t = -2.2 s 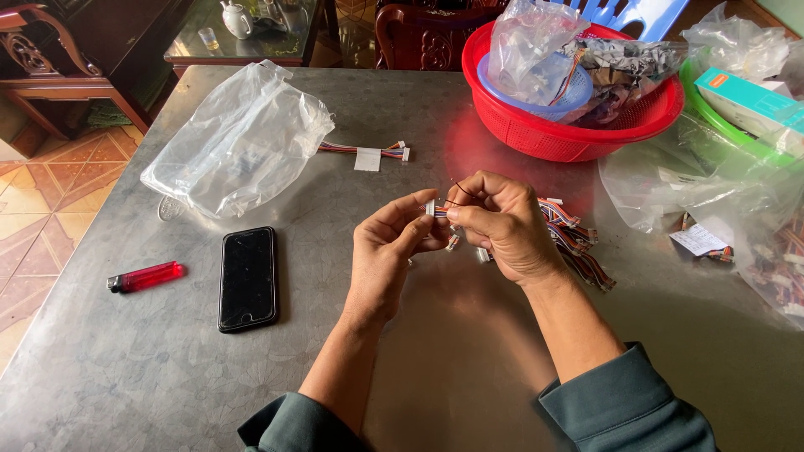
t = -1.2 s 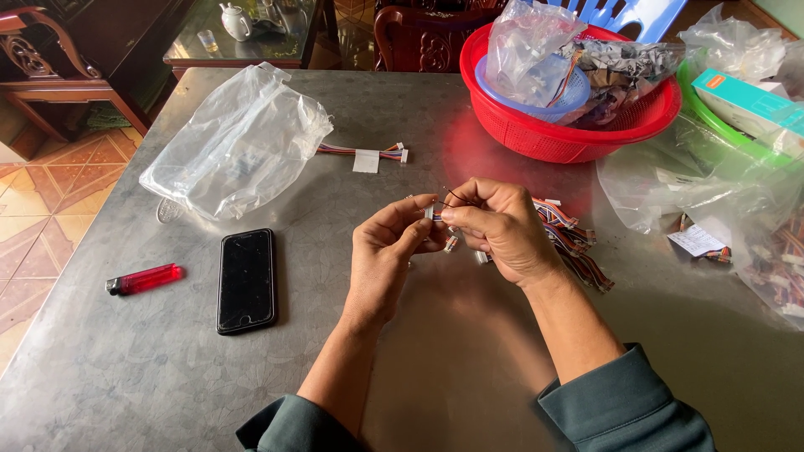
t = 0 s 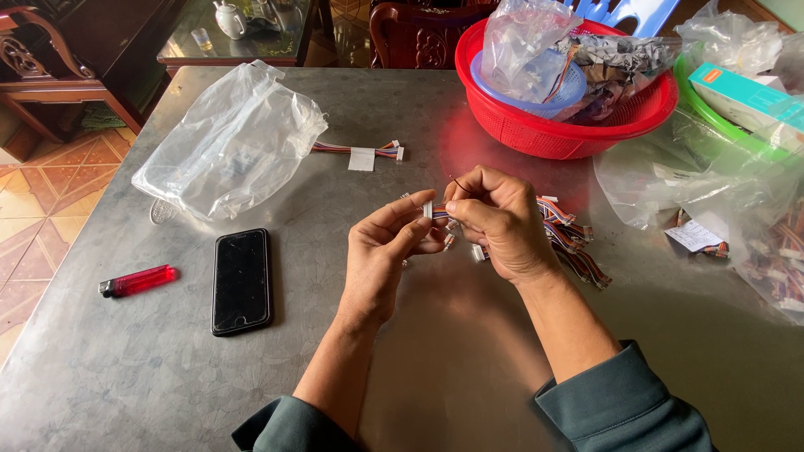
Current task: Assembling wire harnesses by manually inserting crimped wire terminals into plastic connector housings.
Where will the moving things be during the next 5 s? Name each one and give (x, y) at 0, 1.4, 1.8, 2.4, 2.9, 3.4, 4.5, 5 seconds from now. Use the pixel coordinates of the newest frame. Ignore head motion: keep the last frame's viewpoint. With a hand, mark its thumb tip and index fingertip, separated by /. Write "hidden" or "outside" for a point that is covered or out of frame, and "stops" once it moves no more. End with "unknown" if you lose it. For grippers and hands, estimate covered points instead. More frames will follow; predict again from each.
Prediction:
left hand: (428, 222)/(431, 194) (427, 221)/(432, 195) (425, 213)/(431, 198) (427, 221)/(433, 197) (428, 221)/(434, 194) (428, 220)/(434, 194) (427, 218)/(433, 193) (415, 207)/(420, 197)
right hand: (445, 207)/(454, 205) (449, 196)/(454, 191) (439, 216)/(444, 213) (447, 207)/(456, 205) (448, 210)/(458, 207) (448, 211)/(457, 208) (442, 210)/(448, 207) (429, 218)/(434, 217)

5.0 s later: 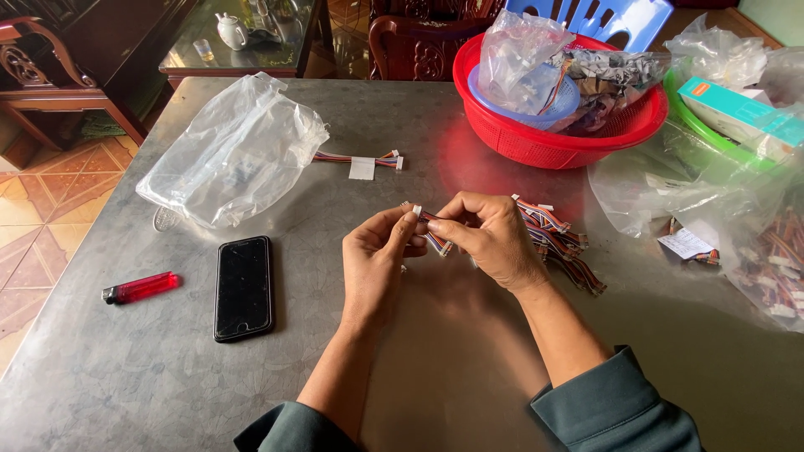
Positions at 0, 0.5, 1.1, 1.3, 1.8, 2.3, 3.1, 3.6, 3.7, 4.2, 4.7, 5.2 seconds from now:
multicolored wire harness with white connectors: (431, 218) (490, 208) hidden hidden hidden hidden hidden hidden hidden hidden hidden hidden
multicolored wire bundle with crimped ends: hidden (430, 222) (421, 221) (424, 215) (423, 201) (451, 215) (458, 235) (434, 204) (436, 202) (432, 203) (464, 201) (469, 200)
left hand: (415, 216)/(419, 206) (344, 207)/(362, 202) (380, 208)/(396, 213) (386, 212)/(398, 218) (433, 228)/(432, 229) (442, 244)/(442, 247) (453, 262)/(454, 263) (444, 231)/(437, 233) (444, 228)/(440, 230) (427, 224)/(430, 224) (357, 235)/(363, 216) (383, 257)/(379, 255)
right hand: (429, 226)/(433, 225) (481, 210)/(484, 208) (450, 240)/(439, 227) (452, 225)/(447, 223) (434, 220)/(433, 215) (428, 232)/(438, 235) (444, 210)/(455, 206) (422, 218)/(425, 219) (422, 216)/(427, 218) (433, 211)/(437, 219) (447, 196)/(446, 197) (452, 196)/(452, 195)

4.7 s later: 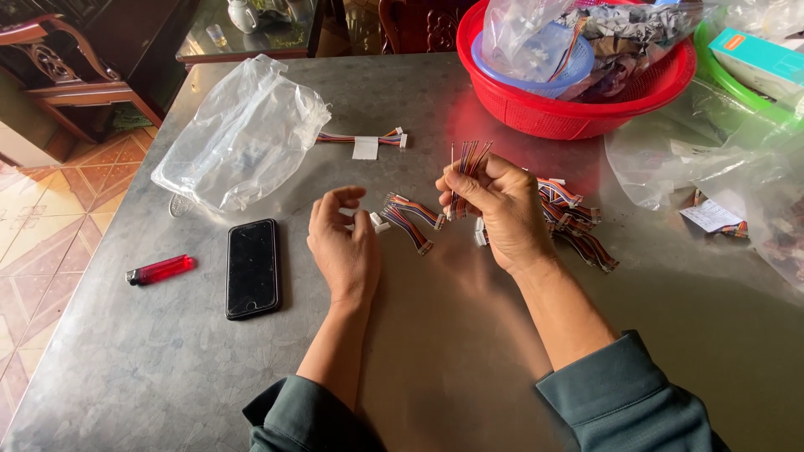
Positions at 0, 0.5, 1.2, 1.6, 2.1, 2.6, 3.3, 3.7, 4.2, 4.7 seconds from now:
multicolored wire bundle with crimped ends: (462, 176) (468, 175) (465, 179) (463, 183) (457, 186) (457, 193) (456, 191) (455, 193) (443, 201) (445, 195)
small white connector housing: hidden (381, 231) (379, 234) (390, 218) (406, 193) (419, 191) (420, 191) (424, 194) (416, 199) (418, 198)
left hand: (359, 214)/(364, 195) (387, 236)/(383, 234) (387, 238)/(364, 235) (422, 207)/(406, 211) (413, 191)/(410, 184) (416, 201)/(418, 176) (419, 201)/(421, 175) (422, 203)/(423, 179) (421, 207)/(421, 188) (422, 196)/(424, 195)
right hand: (445, 171)/(445, 172) (452, 171)/(453, 170) (447, 178)/(449, 179) (441, 186)/(445, 184) (435, 197)/(439, 194) (434, 204)/(439, 201) (435, 201)/(437, 201) (433, 202)/(436, 200) (431, 209)/(433, 206) (434, 201)/(437, 199)

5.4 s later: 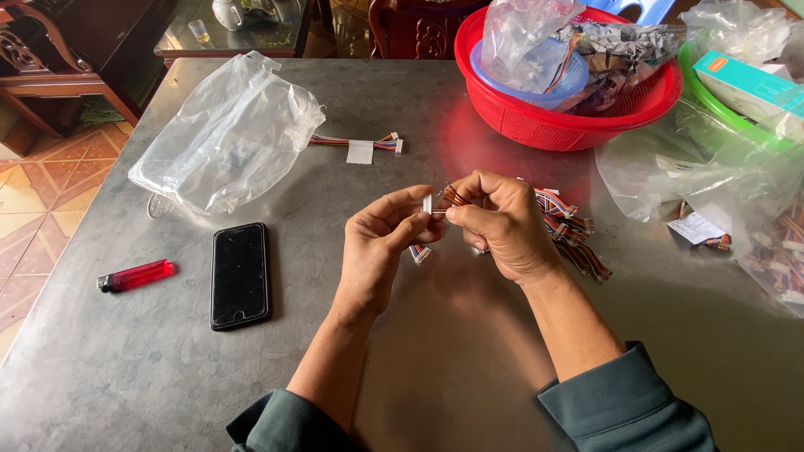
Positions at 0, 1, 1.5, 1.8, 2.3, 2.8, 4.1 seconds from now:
right hand: (447, 214)/(457, 211) (438, 211)/(447, 207) (438, 210)/(443, 206) (436, 215)/(439, 209) (449, 210)/(460, 208) (447, 213)/(459, 211) (439, 211)/(442, 207)

